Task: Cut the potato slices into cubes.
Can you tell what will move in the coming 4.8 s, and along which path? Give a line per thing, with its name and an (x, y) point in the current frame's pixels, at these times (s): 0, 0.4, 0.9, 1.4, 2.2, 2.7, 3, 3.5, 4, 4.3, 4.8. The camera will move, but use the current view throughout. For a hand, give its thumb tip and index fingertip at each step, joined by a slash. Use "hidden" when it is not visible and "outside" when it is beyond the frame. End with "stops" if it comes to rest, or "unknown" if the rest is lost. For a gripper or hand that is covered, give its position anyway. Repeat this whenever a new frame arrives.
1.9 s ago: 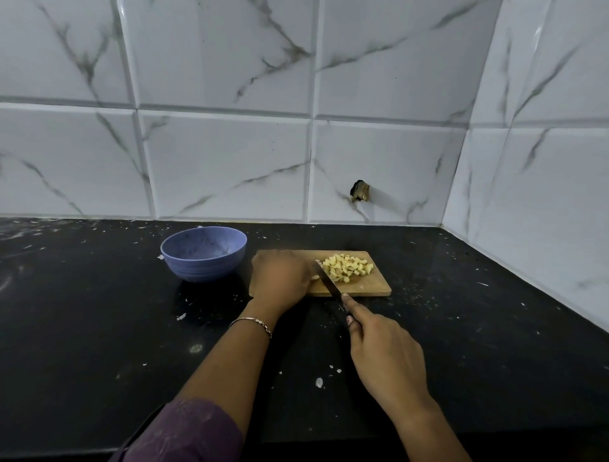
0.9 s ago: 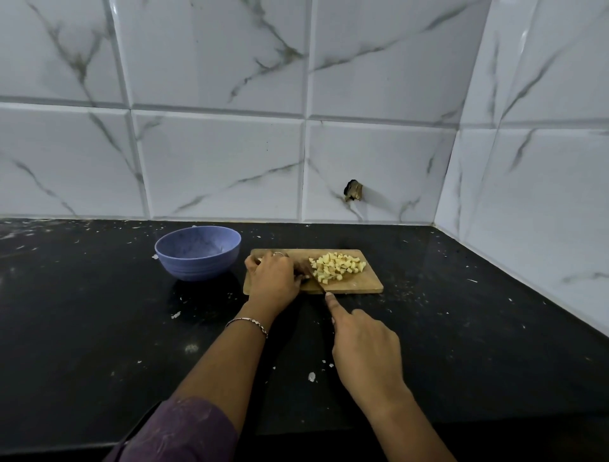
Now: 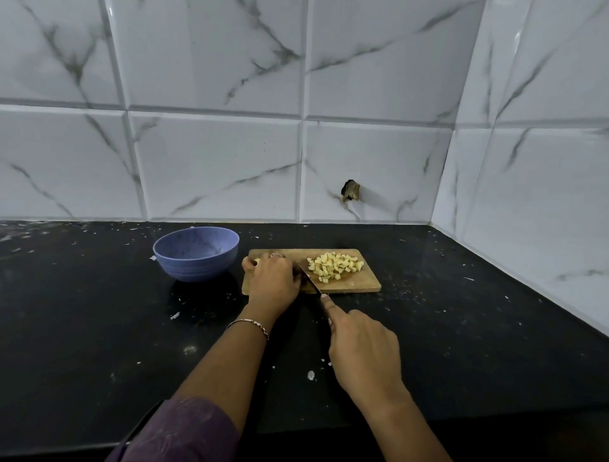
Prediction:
thin potato strip: hidden hidden hidden hidden (285, 276) (288, 277) (292, 277) (299, 277) stops
left hand: (298, 268)/(294, 267) (301, 268)/(296, 266) (301, 267)/(298, 267) (300, 269)/(303, 268) (287, 276)/(282, 262) (284, 269)/(281, 263) (290, 269)/(284, 267) stops

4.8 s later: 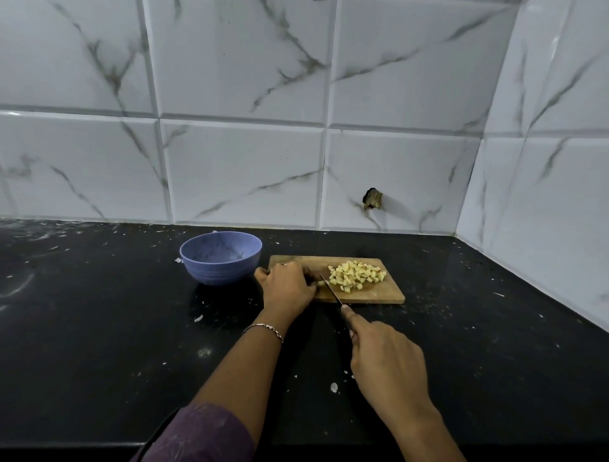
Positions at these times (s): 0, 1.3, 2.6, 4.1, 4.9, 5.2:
thin potato strip: hidden hidden (301, 288) (322, 285) stops
left hand: (314, 276)/(306, 278) (307, 279)/(305, 279) (289, 270)/(298, 258) (312, 279)/(303, 276) (318, 278)/(308, 278) (321, 278)/(312, 277)

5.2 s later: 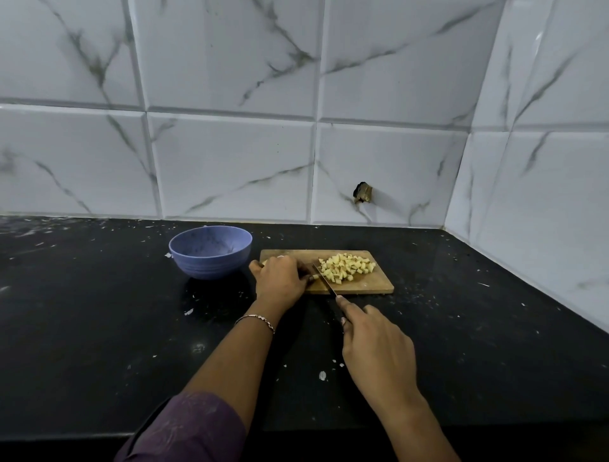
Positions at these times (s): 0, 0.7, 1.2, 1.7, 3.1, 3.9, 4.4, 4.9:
black-handled kitchen knife: (330, 288) (327, 289) (331, 288) (329, 287) (328, 286) (331, 289) (317, 292) (327, 291)
left hand: (311, 271)/(302, 270) (302, 273)/(296, 270) (309, 271)/(301, 271) (307, 271)/(300, 272) (308, 269)/(303, 273) (310, 271)/(304, 271) (276, 259)/(291, 250) (269, 274)/(279, 266)

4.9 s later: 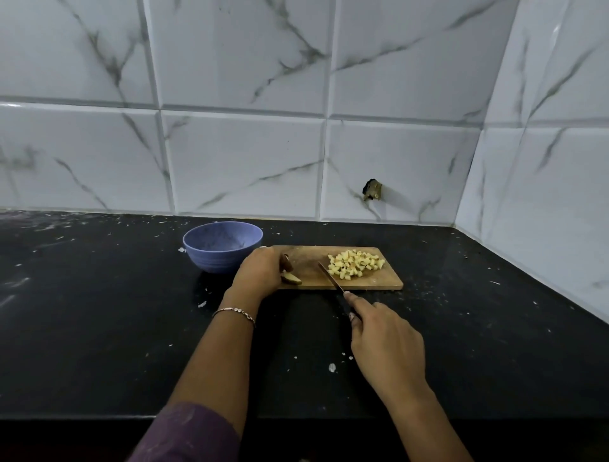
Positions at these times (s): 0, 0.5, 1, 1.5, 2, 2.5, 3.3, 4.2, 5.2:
black-handled kitchen knife: (337, 286) (336, 286) (332, 285) (328, 285) (327, 286) (320, 280) (318, 288) (322, 285) (344, 265)
pale yellow potato slice: (291, 277) (309, 277) (313, 275) (312, 274) (312, 275) (309, 274) (312, 276) (311, 271) (314, 268)
left hand: (280, 269)/(289, 262) (294, 268)/(306, 270) (307, 273)/(306, 265) (310, 277)/(305, 267) (309, 277)/(304, 268) (310, 279)/(303, 274) (307, 276)/(298, 269) (306, 274)/(298, 263) (313, 270)/(308, 261)
right hand: (351, 302)/(350, 271) (350, 304)/(348, 271) (346, 301)/(343, 270) (342, 305)/(337, 274) (337, 304)/(332, 274) (329, 297)/(322, 268) (334, 311)/(323, 273) (343, 304)/(324, 283) (358, 277)/(352, 258)

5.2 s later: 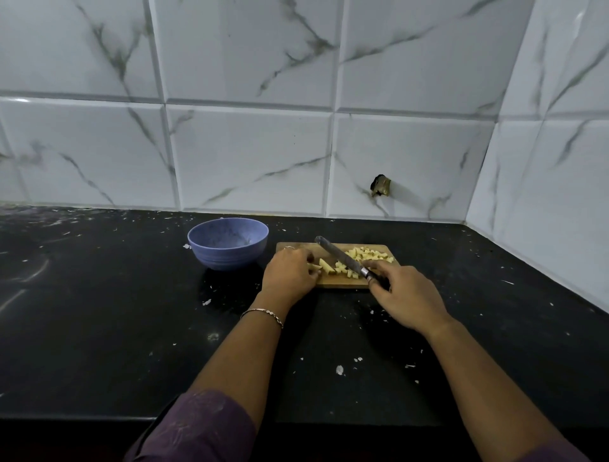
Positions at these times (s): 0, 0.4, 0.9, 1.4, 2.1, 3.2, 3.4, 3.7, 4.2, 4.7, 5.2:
black-handled kitchen knife: (352, 263) (355, 262) (355, 263) (352, 265) (349, 266) (338, 266) (342, 262) (337, 267) (341, 266) (336, 272) (333, 272)
left hand: (320, 268)/(315, 259) (315, 266)/(306, 260) (323, 266)/(330, 256) (326, 264)/(317, 264) (321, 263)/(315, 265) (322, 261)/(319, 257) (321, 264)/(316, 266) (320, 263)/(318, 265) (322, 261)/(320, 260) (318, 262)/(319, 255) (319, 261)/(315, 257)
right hand: (367, 276)/(361, 256) (368, 273)/(364, 251) (369, 274)/(365, 256) (365, 277)/(355, 255) (364, 278)/(354, 257) (355, 280)/(342, 258) (356, 276)/(346, 252) (351, 276)/(341, 257) (354, 285)/(345, 269) (344, 280)/(336, 263) (344, 289)/(333, 272)

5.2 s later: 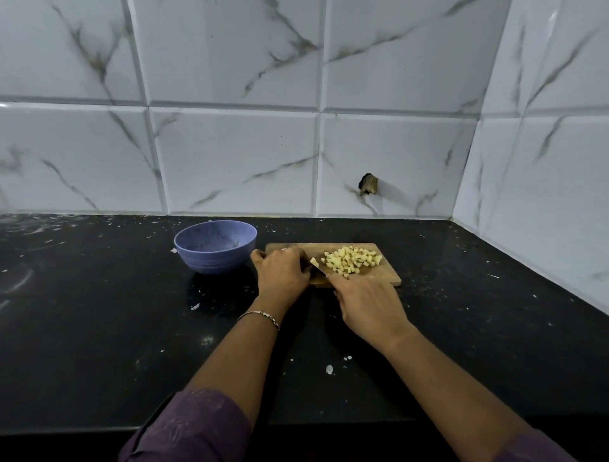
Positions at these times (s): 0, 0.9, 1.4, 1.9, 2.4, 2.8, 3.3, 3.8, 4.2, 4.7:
black-handled kitchen knife: (322, 271) (324, 273) (326, 269) (336, 269) (327, 269) (333, 279) (348, 264) (351, 255) (350, 261) (352, 278)
pile of potato cubes: (351, 259) (351, 259) (351, 259) (351, 259) (351, 259) (351, 259) (351, 259) (351, 259) (351, 259) (357, 271)
left hand: (308, 261)/(304, 258) (307, 260)/(303, 252) (308, 261)/(306, 253) (311, 260)/(320, 249) (278, 253)/(286, 229) (287, 261)/(279, 252) (312, 272)/(277, 249) (312, 276)/(275, 244) (311, 282)/(271, 246) (310, 286)/(271, 258)
right hand: (333, 288)/(322, 271) (336, 284)/(327, 275) (342, 284)/(329, 269) (345, 283)/(342, 262) (341, 274)/(344, 269) (352, 286)/(357, 287) (369, 268)/(374, 262) (374, 263)/(378, 255) (375, 269)/(379, 264) (383, 281)/(384, 274)

